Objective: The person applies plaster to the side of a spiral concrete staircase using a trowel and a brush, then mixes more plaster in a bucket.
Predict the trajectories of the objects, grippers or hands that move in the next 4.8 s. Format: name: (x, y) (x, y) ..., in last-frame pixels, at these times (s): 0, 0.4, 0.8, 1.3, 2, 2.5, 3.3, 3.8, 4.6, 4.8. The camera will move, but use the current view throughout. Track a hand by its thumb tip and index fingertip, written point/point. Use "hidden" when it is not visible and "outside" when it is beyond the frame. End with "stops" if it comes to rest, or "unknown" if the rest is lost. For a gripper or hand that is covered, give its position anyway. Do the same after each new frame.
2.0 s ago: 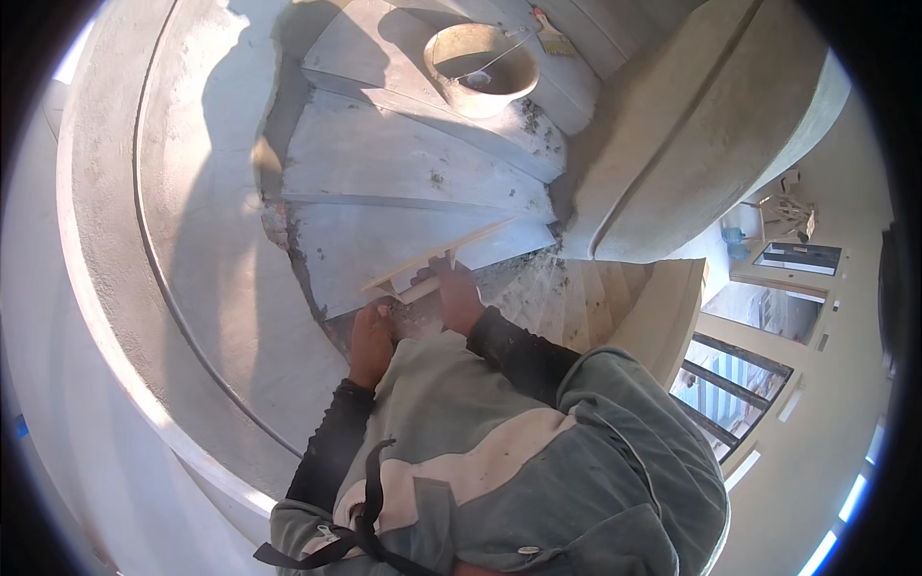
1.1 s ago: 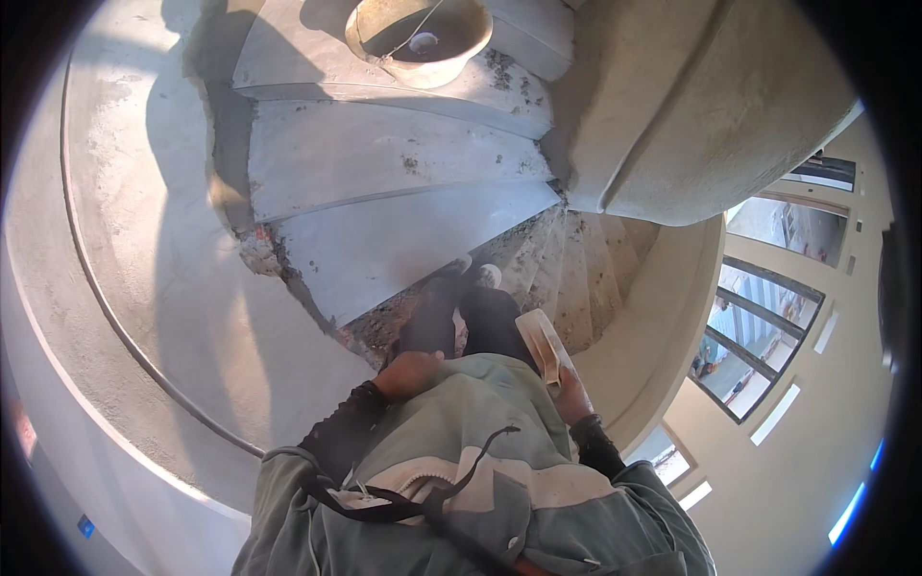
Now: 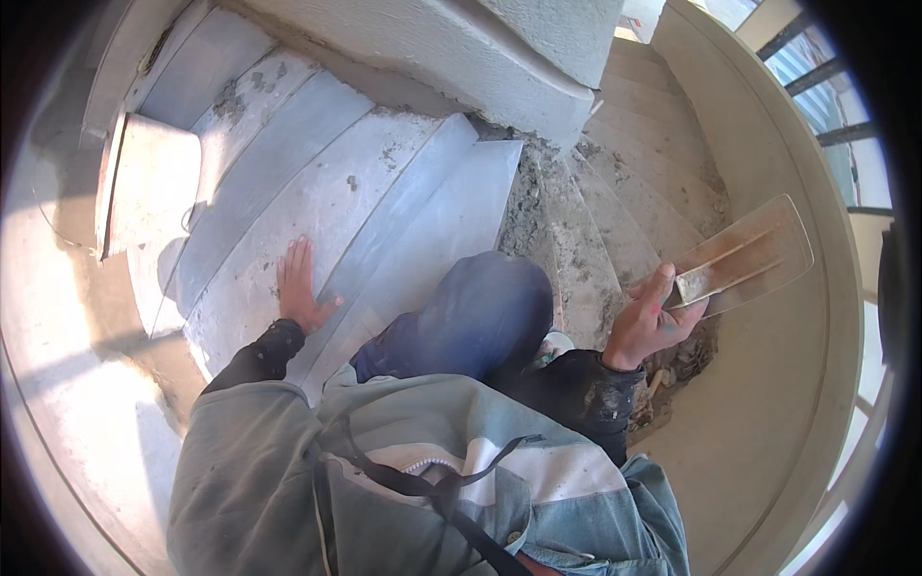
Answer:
plastering trowel: (728, 262) (717, 340) (699, 321) (704, 304) (684, 268) (679, 251) (642, 217) (571, 207) (488, 138) (493, 110)
paintbrush with orange-tipped handle: (153, 55) (153, 55) (153, 55) (153, 55) (191, 14) (196, 20) (45, 183) (101, 170) hidden (233, 46)
left hand: (338, 296)/(304, 240) (334, 303)/(312, 251) (307, 275)/(297, 241) (183, 6)/(157, 22) (170, 7)/(162, 28) (182, 6)/(185, 12) unknown
right hand: (666, 269)/(685, 268) (652, 320)/(679, 320) (633, 310)/(661, 313) (638, 297)/(657, 301) (612, 275)/(633, 278) (605, 268)/(622, 265) (584, 249)/(597, 245) (513, 261)/(514, 257) (465, 181)/(470, 167) (467, 156)/(469, 146)

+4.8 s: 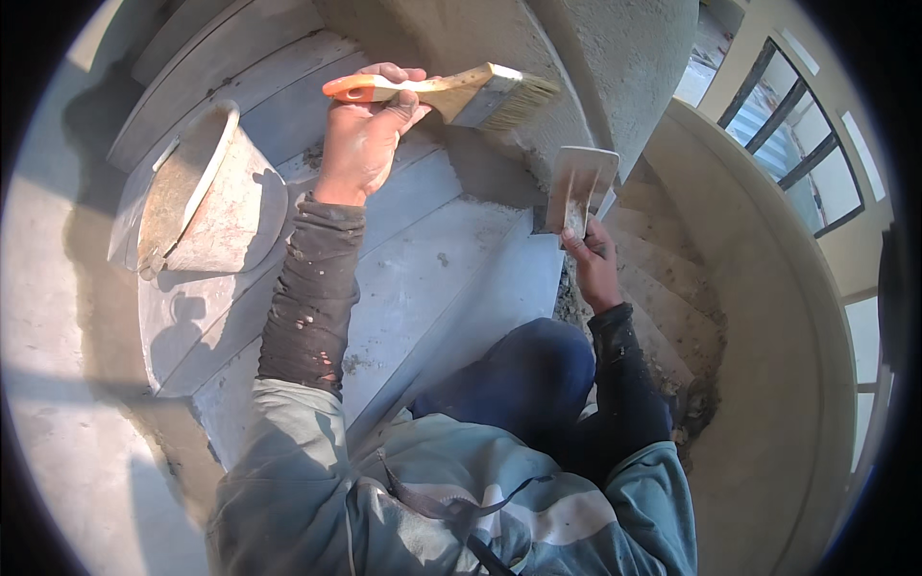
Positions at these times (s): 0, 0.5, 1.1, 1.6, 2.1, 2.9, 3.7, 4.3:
plastering trowel: (581, 194) (549, 179) (507, 160) (526, 163) (576, 167) (489, 148) (606, 226) (527, 193)
paintbrush with orange-tipped handle: (449, 94) (474, 85) (442, 273) (366, 287) (394, 199) (381, 259) (433, 240) (523, 240)
left hand: (410, 93)/(403, 76) (362, 108)/(348, 94) (419, 284)/(413, 275) (363, 251)/(352, 240) (362, 103)/(356, 91) (338, 282)/(323, 273) (400, 239)/(396, 232) (444, 131)/(445, 117)
right hand: (564, 228)/(560, 222) (545, 214)/(544, 209) (504, 198)/(525, 189) (521, 199)/(542, 192) (579, 218)/(585, 217) (471, 184)/(490, 180) (598, 260)/(612, 255) (521, 226)/(535, 220)

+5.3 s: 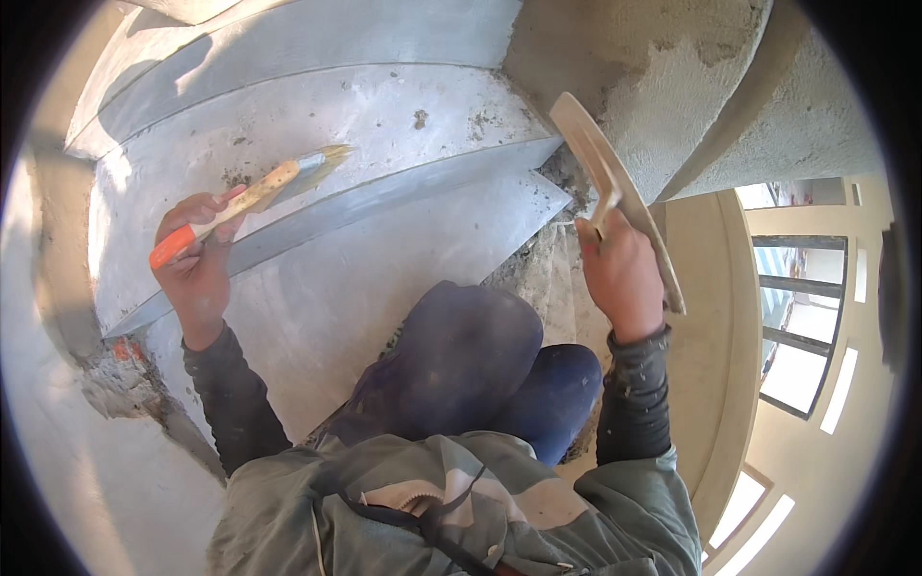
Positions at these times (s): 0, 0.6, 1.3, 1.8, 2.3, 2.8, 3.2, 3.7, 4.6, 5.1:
plastering trowel: (617, 190) (616, 167) (620, 165) (635, 243) (564, 207) (579, 118) (584, 120) (624, 74) (591, 92) (598, 94)
paintbrush with orange-tipped handle: (262, 193) (300, 162) (355, 158) (334, 121) (561, 52) outside (243, 176) (306, 179) (307, 190) (315, 192)
left hand: (231, 217)/(217, 209) (270, 182)/(252, 165) (319, 169)/(305, 150) (294, 137)/(285, 121) (531, 26)/(559, 31) (336, 3)/outside (221, 206)/(199, 205) (284, 202)/(272, 196) (285, 212)/(279, 203) (296, 214)/(284, 209)
right hand: (585, 228)/(606, 238) (583, 195)/(603, 207) (583, 190)/(599, 196) (605, 272)/(620, 280) (530, 238)/(543, 248) (538, 142)/(551, 151) (541, 146)/(564, 159) (572, 94)/(603, 121) (552, 121)/(579, 144) (545, 119)/(569, 147)

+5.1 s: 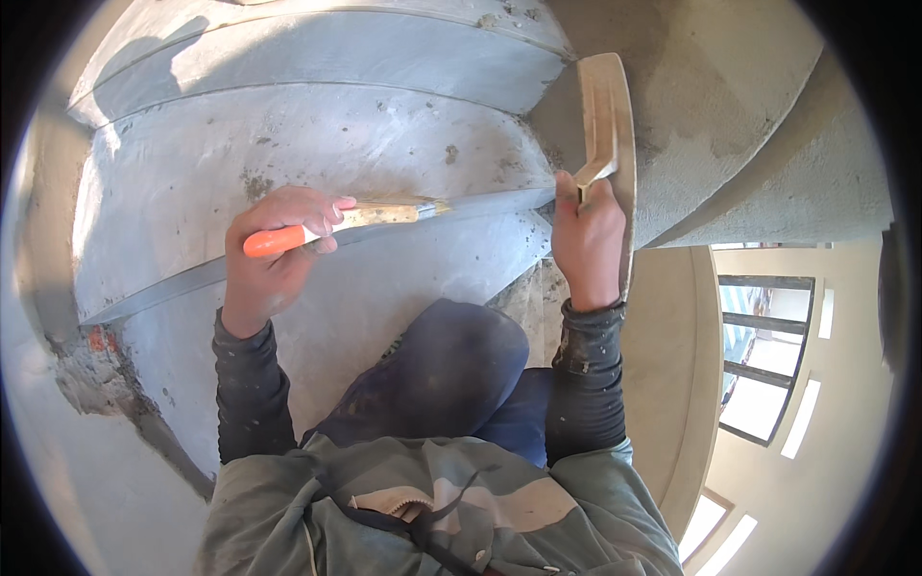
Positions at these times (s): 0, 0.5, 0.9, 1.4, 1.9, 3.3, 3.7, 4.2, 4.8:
plastering trowel: (612, 158) (596, 125) (601, 171) (588, 170) (595, 156) (669, 135) (628, 85) (638, 99) (620, 251)
paintbrush with orange-tipped handle: (356, 217) (371, 208) (319, 190) (337, 206) (352, 205) (351, 221) (396, 161) (383, 176) (371, 149)
left hand: (330, 236)/(326, 231) (338, 226)/(324, 219) (279, 217)/(258, 212) (300, 223)/(281, 218) (308, 222)/(289, 218) (320, 241)/(307, 235) (357, 187)/(341, 177) (334, 204)/(309, 192) (320, 176)/(295, 150)
right hand: (563, 175)/(579, 201) (551, 142)/(565, 160) (551, 188)/(565, 204) (543, 186)/(554, 201) (548, 179)/(562, 194) (602, 147)/(617, 173) (578, 96)/(594, 118) (588, 105)/(602, 126) (591, 269)/(599, 282)

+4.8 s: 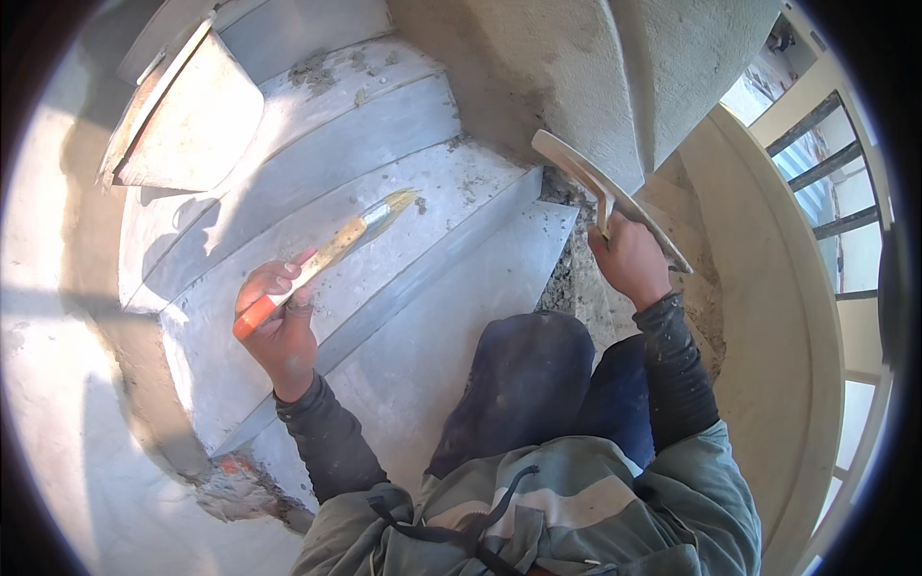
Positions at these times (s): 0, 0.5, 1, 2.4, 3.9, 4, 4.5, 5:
plastering trowel: (611, 194) (538, 143) (627, 193) (582, 188) (561, 172) (551, 157) (542, 107) (534, 152)
paintbrush with orange-tipped handle: (330, 253) (363, 270) (299, 342) (337, 304) (351, 300) (365, 297) (346, 321) (365, 305)
left hand: (307, 289)/(283, 282) (337, 300)/(316, 293) (285, 366)/(273, 367) (317, 330)/(301, 330) (340, 329)/(323, 328) (353, 320)/(336, 317) (344, 338)/(330, 341) (359, 323)/(345, 324)
right hand: (593, 228)/(611, 235) (520, 179)/(541, 180) (606, 232)/(628, 236) (569, 230)/(590, 230) (544, 211)/(565, 210) (534, 202)/(555, 199) (529, 153)/(559, 162) (517, 192)/(540, 191)

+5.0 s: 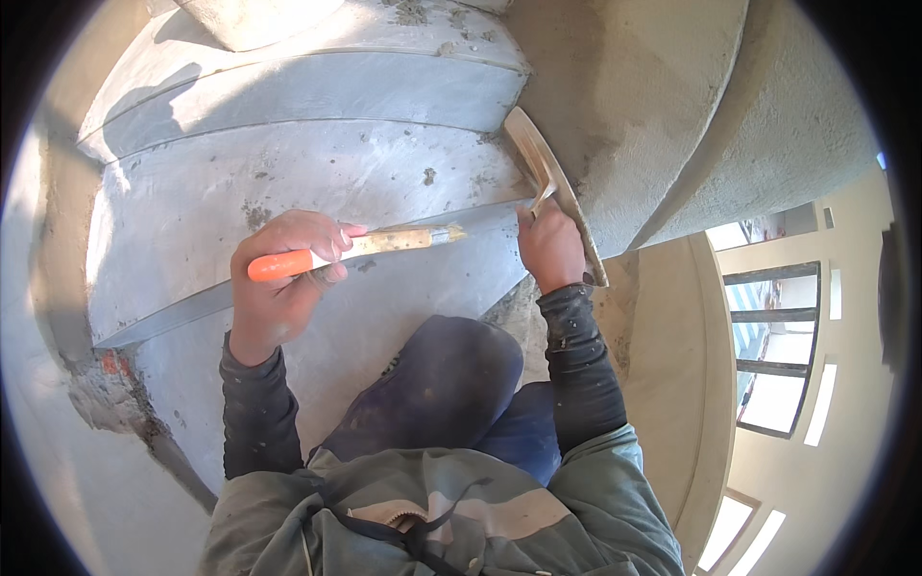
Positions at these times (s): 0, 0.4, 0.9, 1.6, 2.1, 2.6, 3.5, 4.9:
plastering trowel: (556, 184) (589, 167) (568, 170) (555, 186) (509, 208) (569, 171) (562, 185) (659, 205)
paintbrush with orange-tipped handle: (363, 245) (330, 250) (351, 239) (364, 243) (357, 248) (364, 244) (372, 240) (366, 252)
left hand: (346, 261)/(332, 255) (307, 268)/(290, 262) (319, 256)/(302, 249) (332, 255)/(320, 250) (323, 263)/(309, 257) (336, 260)/(323, 252) (341, 257)/(332, 250) (331, 270)/(313, 260)
right hand: (523, 210)/(542, 219) (535, 201)/(553, 212) (527, 189)/(543, 199) (517, 205)/(527, 214) (489, 234)/(498, 237) (530, 191)/(543, 201) (534, 209)/(546, 215) (616, 233)/(626, 241)

